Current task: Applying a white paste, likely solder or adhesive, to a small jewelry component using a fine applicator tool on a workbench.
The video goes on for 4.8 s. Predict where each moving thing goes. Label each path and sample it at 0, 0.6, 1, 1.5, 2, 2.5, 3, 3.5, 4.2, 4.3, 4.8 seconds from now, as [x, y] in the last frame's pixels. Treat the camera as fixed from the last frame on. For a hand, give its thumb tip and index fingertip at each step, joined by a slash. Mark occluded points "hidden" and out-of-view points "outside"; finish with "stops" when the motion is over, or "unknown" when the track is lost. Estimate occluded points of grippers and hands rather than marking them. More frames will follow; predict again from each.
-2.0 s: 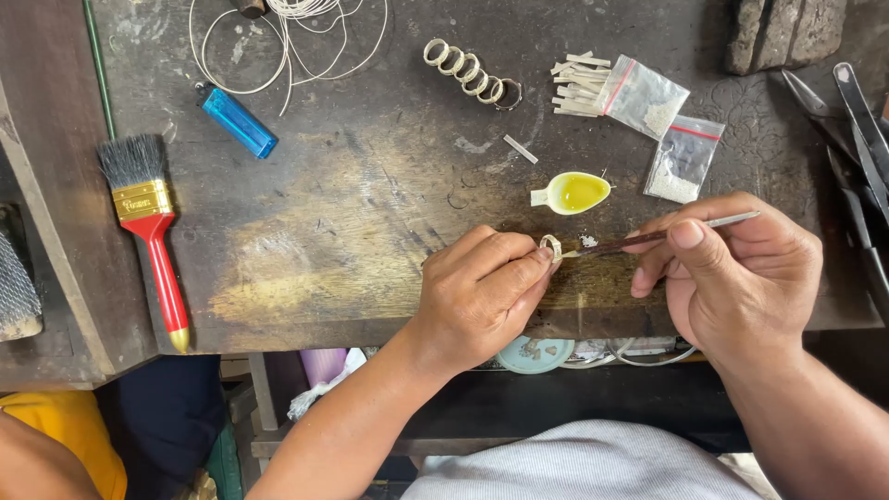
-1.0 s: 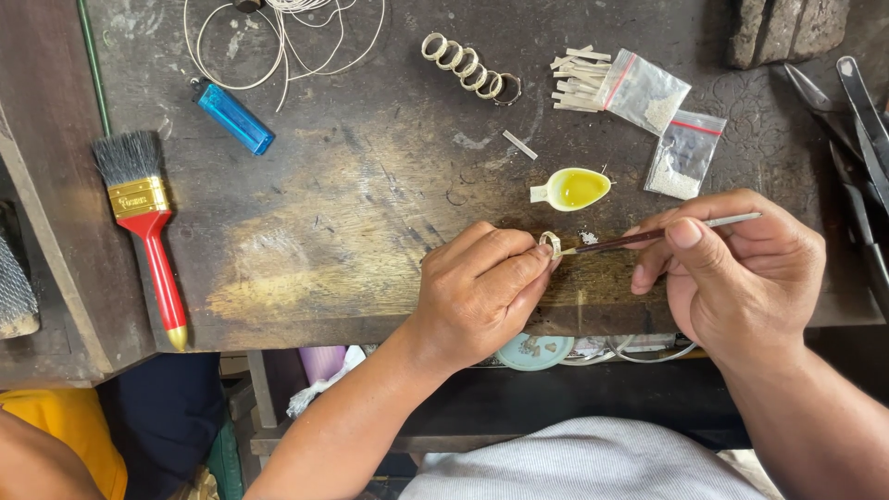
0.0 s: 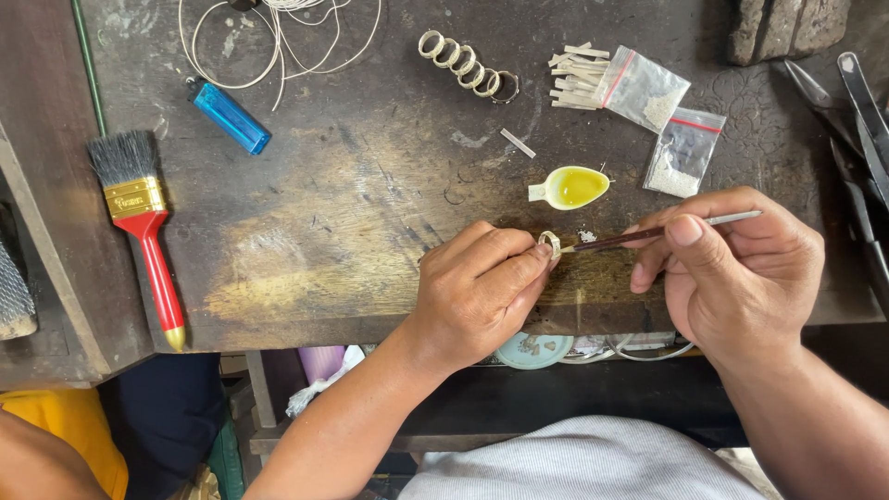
small silver ring: [550, 244] [551, 246] [551, 246] [552, 247] [552, 247] [552, 247] [552, 247] [541, 240] [493, 228] [495, 228] [505, 235]
fine applicator brush with dark red handle: [661, 231] [662, 230] [663, 231] [662, 229] [663, 226] [660, 232] [659, 232] [685, 206] [684, 218] [679, 217] [670, 219]
left hand: [550, 250]/[546, 255] [550, 249]/[549, 252] [550, 249]/[549, 253] [550, 249]/[549, 252] [550, 249]/[549, 252] [550, 249]/[549, 252] [551, 250]/[550, 254] [538, 254]/[531, 248] [491, 247]/[486, 230] [492, 246]/[489, 232] [519, 248]/[507, 241]
right hand: [678, 223]/[669, 228] [682, 220]/[671, 227] [681, 218]/[674, 227] [679, 219]/[667, 226] [684, 213]/[673, 224] [679, 219]/[669, 227] [677, 220]/[668, 230] [716, 186]/[703, 201] [702, 195]/[695, 213] [697, 196]/[694, 217] [701, 199]/[696, 202]

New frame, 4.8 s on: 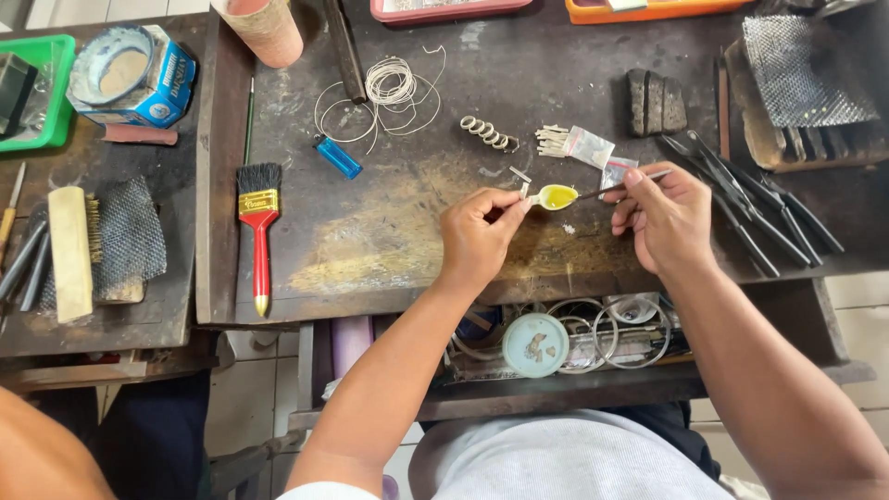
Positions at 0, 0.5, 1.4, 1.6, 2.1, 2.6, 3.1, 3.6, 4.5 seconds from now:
small silver ring: [524, 192] [523, 195] [551, 229] [547, 235] [568, 240] [571, 256] [548, 263] [534, 219] [541, 214]
fine applicator brush with dark red handle: [617, 187] [611, 190] [605, 230] [606, 228] [606, 237] [617, 242] [606, 237] [670, 180] [613, 170]
left hand: [532, 201]/[525, 194] [524, 205]/[520, 202] [553, 245]/[550, 239] [552, 248]/[545, 240] [577, 252]/[572, 246] [555, 260]/[559, 245] [551, 264]/[552, 244] [530, 218]/[537, 208] [535, 213]/[538, 205]
right hand: [629, 170]/[629, 178] [616, 178]/[614, 190] [585, 231]/[563, 234] [587, 230]/[566, 236] [573, 238]/[574, 246] [595, 238]/[584, 238] [595, 233]/[585, 223] [684, 176]/[650, 178] [613, 162]/[611, 165]

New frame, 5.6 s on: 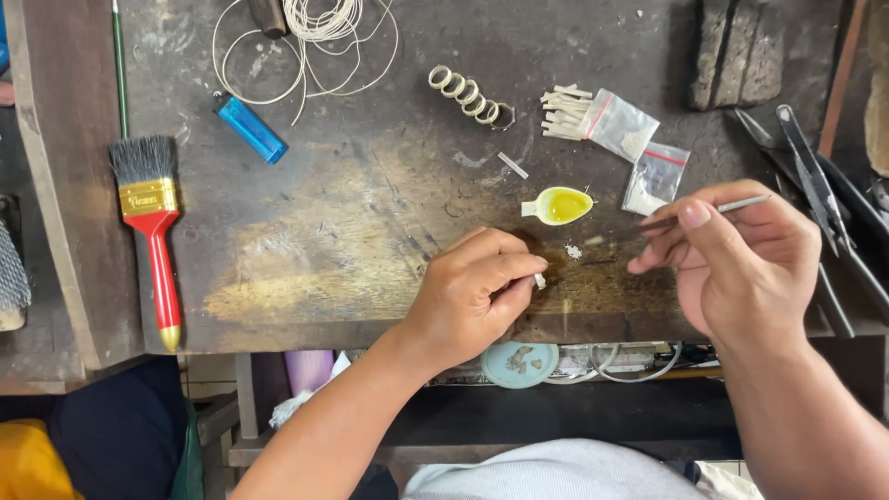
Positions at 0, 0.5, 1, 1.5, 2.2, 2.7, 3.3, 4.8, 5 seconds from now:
small silver ring: [539, 279] [544, 282] [544, 282] [545, 282] [546, 279] [554, 267] [546, 280] [546, 288] [546, 288]
fine applicator brush with dark red handle: [676, 221] [632, 251] [624, 254] [626, 253] [664, 227] [648, 228] [658, 228] [628, 257] [630, 256]
left hand: [528, 271]/[544, 265] [534, 272]/[548, 265] [536, 271]/[548, 267] [535, 269]/[548, 267] [535, 268]/[545, 263] [550, 273]/[547, 268] [535, 272]/[547, 268] stops
right hand: [682, 210]/[672, 217] [638, 239]/[631, 246] [629, 244]/[621, 250] [626, 243]/[618, 249] [659, 216]/[656, 217] [643, 218]/[643, 220] [655, 219]/[649, 220] [639, 255]/[623, 247] [643, 256]/[628, 243]

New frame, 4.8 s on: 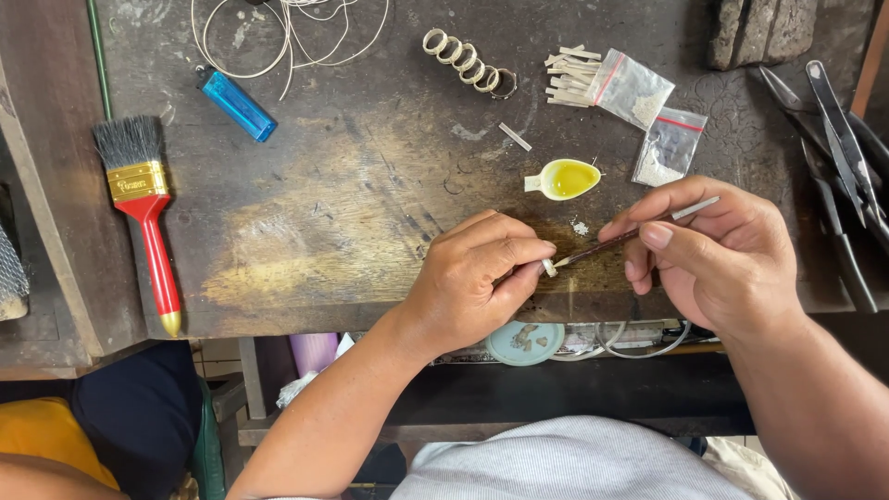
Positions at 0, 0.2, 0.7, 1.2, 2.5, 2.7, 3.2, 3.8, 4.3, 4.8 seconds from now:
small silver ring: [549, 267] [549, 267] [552, 244] stops
fine applicator brush with dark red handle: [636, 232] [638, 231] [654, 216] [644, 222] stops
right hand: [647, 230]/[631, 222] [652, 231]/[636, 217] [668, 206]/[660, 217] [648, 210]/[643, 216] [658, 209]/[647, 216] stops

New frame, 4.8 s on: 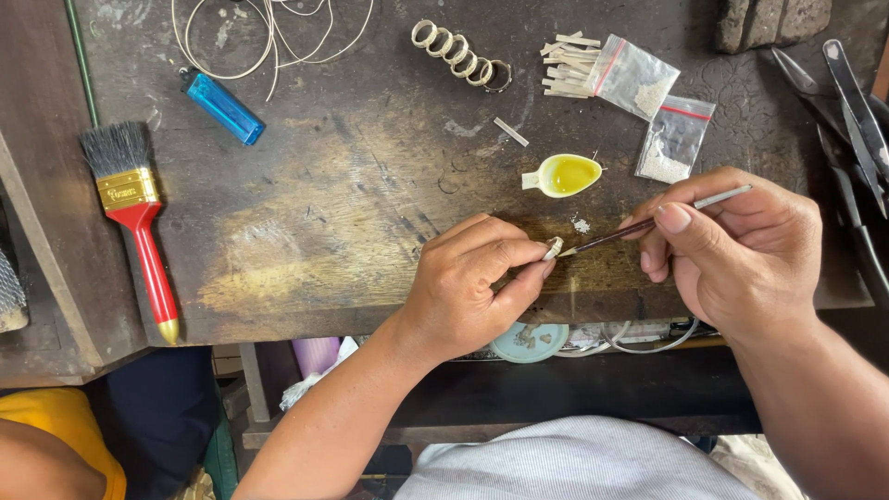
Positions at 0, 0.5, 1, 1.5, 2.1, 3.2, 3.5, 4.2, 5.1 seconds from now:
small silver ring: [554, 249] [555, 249] [552, 246] [551, 245] [554, 246] [546, 239] [540, 233] stops
fine applicator brush with dark red handle: [654, 222] [652, 222] [650, 221] [652, 220] [652, 223] [675, 175] [663, 170] [688, 176] [646, 214]
left hand: [548, 255]/[545, 253] [549, 255]/[545, 253] [550, 255]/[544, 255] [550, 255]/[545, 258] [549, 254]/[545, 256] [538, 245]/[538, 242] [530, 241]/[528, 236] [531, 247]/[530, 253] [533, 246]/[531, 252]
right hand: [662, 207]/[655, 213] [659, 209]/[655, 213] [659, 210]/[651, 215] [662, 212]/[652, 212] [654, 210]/[651, 213] [679, 165]/[681, 163] [669, 156]/[674, 161] [698, 163]/[691, 170] [660, 208]/[648, 207]

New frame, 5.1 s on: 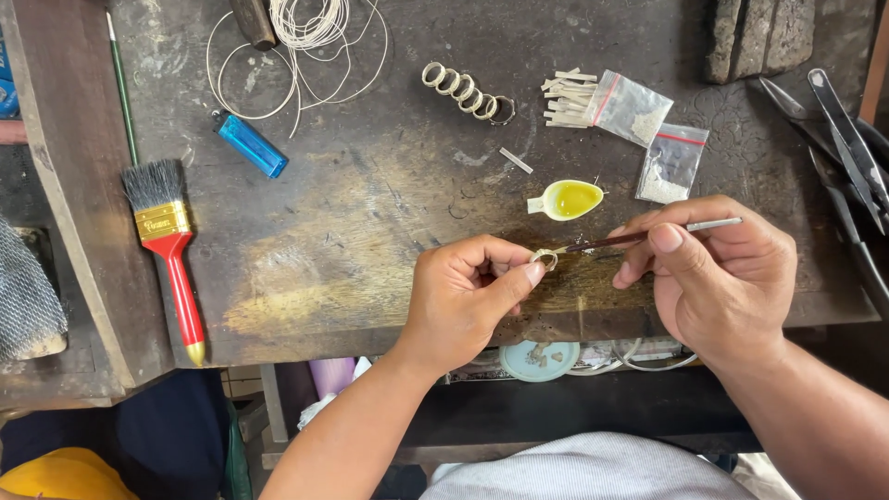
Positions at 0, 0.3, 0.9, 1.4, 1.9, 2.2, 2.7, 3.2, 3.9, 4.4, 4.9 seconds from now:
fine applicator brush with dark red handle: [646, 236] [646, 236] [676, 204] [659, 200] [674, 210] [656, 245] [646, 247] [645, 251] [669, 223] [665, 220] [658, 222]
left hand: [539, 268]/[538, 274] [539, 269]/[535, 275] [538, 268]/[542, 268] [536, 267]/[542, 266] [532, 264]/[535, 268] [530, 260]/[531, 268] [529, 258]/[530, 267] [531, 261]/[531, 267] [527, 257]/[537, 249] [528, 260]/[534, 251] [529, 263]/[536, 257]
right hand: [658, 231]/[648, 230] [656, 234]/[646, 233] [677, 198]/[680, 195] [660, 194]/[666, 189] [674, 200]/[677, 200] [670, 242]/[660, 238] [655, 248]/[645, 240] [652, 250]/[648, 240] [664, 209]/[663, 211] [664, 209]/[659, 208] [656, 210]/[650, 211]

